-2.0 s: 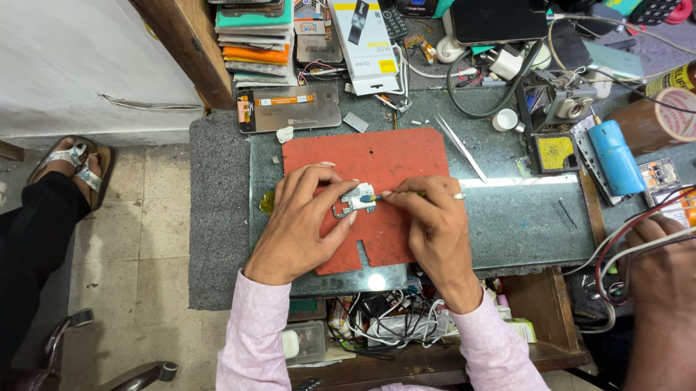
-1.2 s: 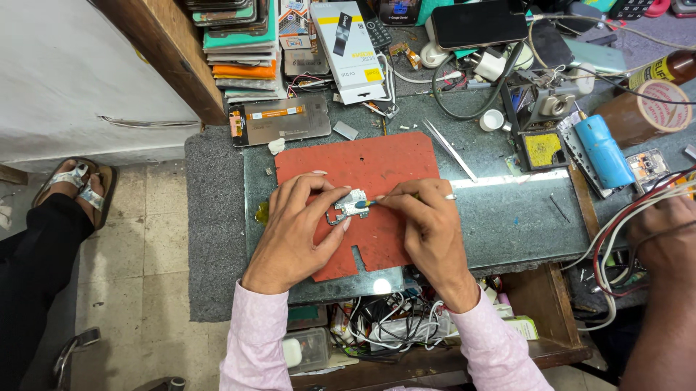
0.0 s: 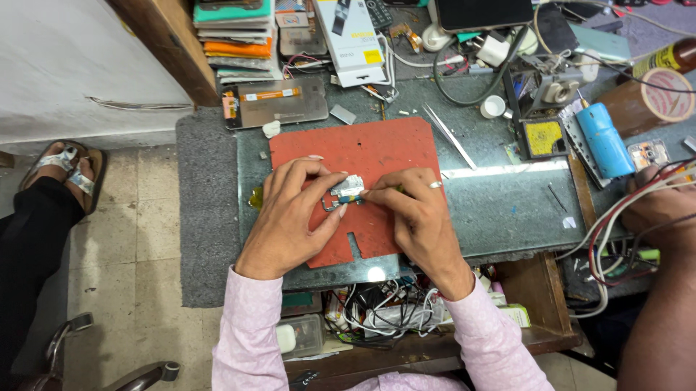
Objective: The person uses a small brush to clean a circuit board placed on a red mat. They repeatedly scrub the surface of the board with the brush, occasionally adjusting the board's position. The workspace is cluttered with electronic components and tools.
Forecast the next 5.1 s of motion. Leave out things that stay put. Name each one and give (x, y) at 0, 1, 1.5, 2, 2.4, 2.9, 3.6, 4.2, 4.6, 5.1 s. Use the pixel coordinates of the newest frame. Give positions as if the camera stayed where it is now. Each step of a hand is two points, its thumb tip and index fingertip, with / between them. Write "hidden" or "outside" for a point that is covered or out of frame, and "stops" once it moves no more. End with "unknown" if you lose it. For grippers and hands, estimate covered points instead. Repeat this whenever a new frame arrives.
small blue-green brush: (353, 199) (350, 203) (357, 195) (354, 198) (364, 190) (366, 188) (360, 195) (360, 194) (366, 192) (368, 191)

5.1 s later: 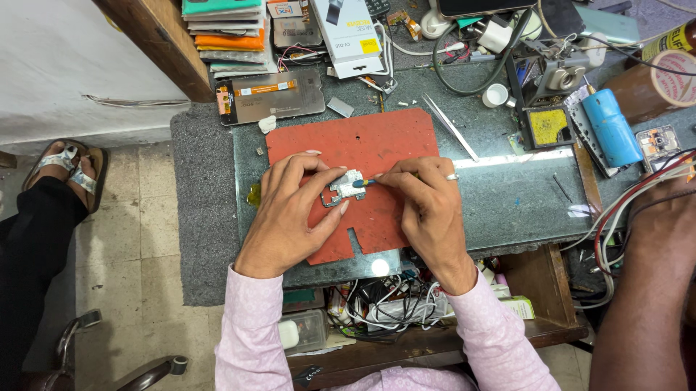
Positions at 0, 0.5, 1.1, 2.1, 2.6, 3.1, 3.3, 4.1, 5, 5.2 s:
small blue-green brush: (367, 182) (365, 185) (352, 196) (355, 192) (365, 182) (359, 189) (358, 187) (354, 193) stops
right hand: (409, 191)/(381, 176) (407, 193)/(380, 179) (398, 203)/(370, 192) (403, 200)/(373, 187) (407, 191)/(380, 178) (404, 198)/(374, 184) (404, 194)/(375, 182) (401, 197)/(372, 185) stops

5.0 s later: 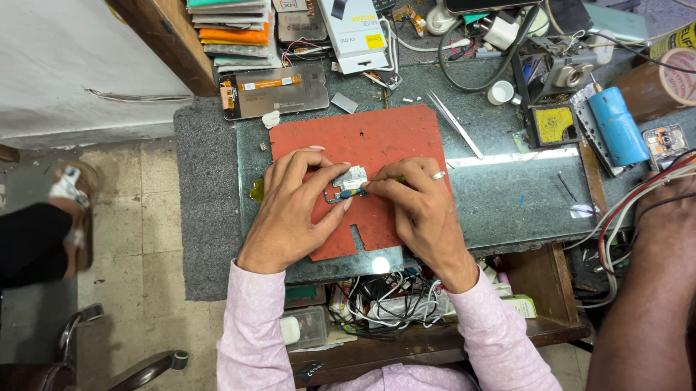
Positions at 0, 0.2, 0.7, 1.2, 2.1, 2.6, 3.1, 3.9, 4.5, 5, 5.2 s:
small blue-green brush: (355, 191) (357, 188) (354, 193) (355, 193) (362, 184) (358, 189) (362, 181) (359, 187) (362, 181) (373, 176) (375, 168)
right hand: (398, 195)/(370, 185) (399, 195)/(374, 182) (402, 198)/(371, 187) (404, 200)/(374, 187) (406, 190)/(379, 178) (402, 194)/(374, 184) (405, 190)/(379, 176) (404, 195)/(375, 182) (403, 190)/(379, 178) (416, 193)/(389, 175) (404, 184)/(393, 173)

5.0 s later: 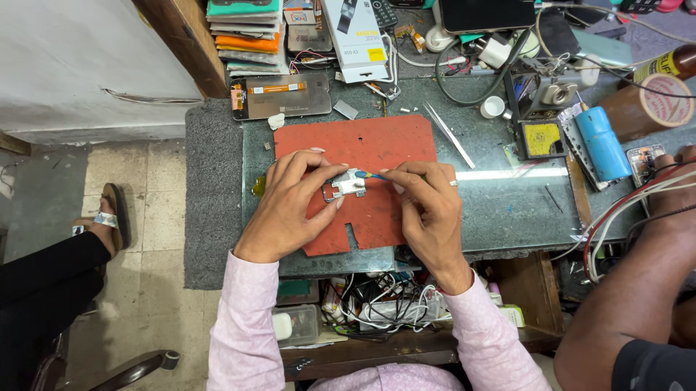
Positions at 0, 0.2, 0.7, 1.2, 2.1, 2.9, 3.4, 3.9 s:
right hand: (410, 193)/(385, 174) (399, 184)/(388, 172) (380, 188)/(376, 174) (394, 183)/(385, 170) (393, 195)/(371, 175) (385, 196)/(371, 180) (383, 199)/(367, 180) (395, 196)/(369, 177)

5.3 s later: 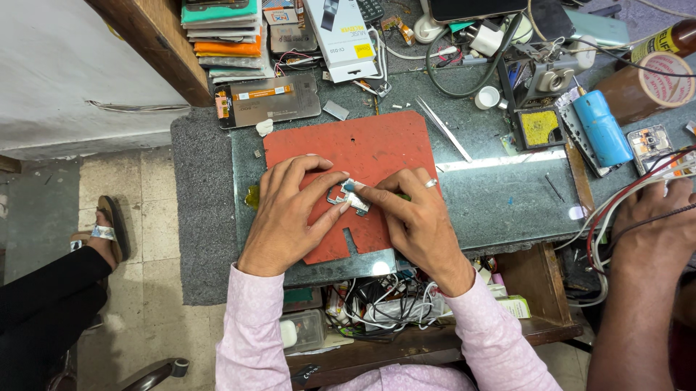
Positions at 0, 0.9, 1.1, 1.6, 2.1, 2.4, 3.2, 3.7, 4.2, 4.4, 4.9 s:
right hand: (385, 203)/(357, 186) (384, 206)/(359, 189) (393, 203)/(365, 184) (387, 203)/(359, 188) (394, 200)/(365, 183) (395, 200)/(365, 184) (392, 202)/(367, 182) (387, 202)/(361, 189) (393, 199)/(367, 186) (393, 205)/(367, 191) (396, 200)/(371, 187)

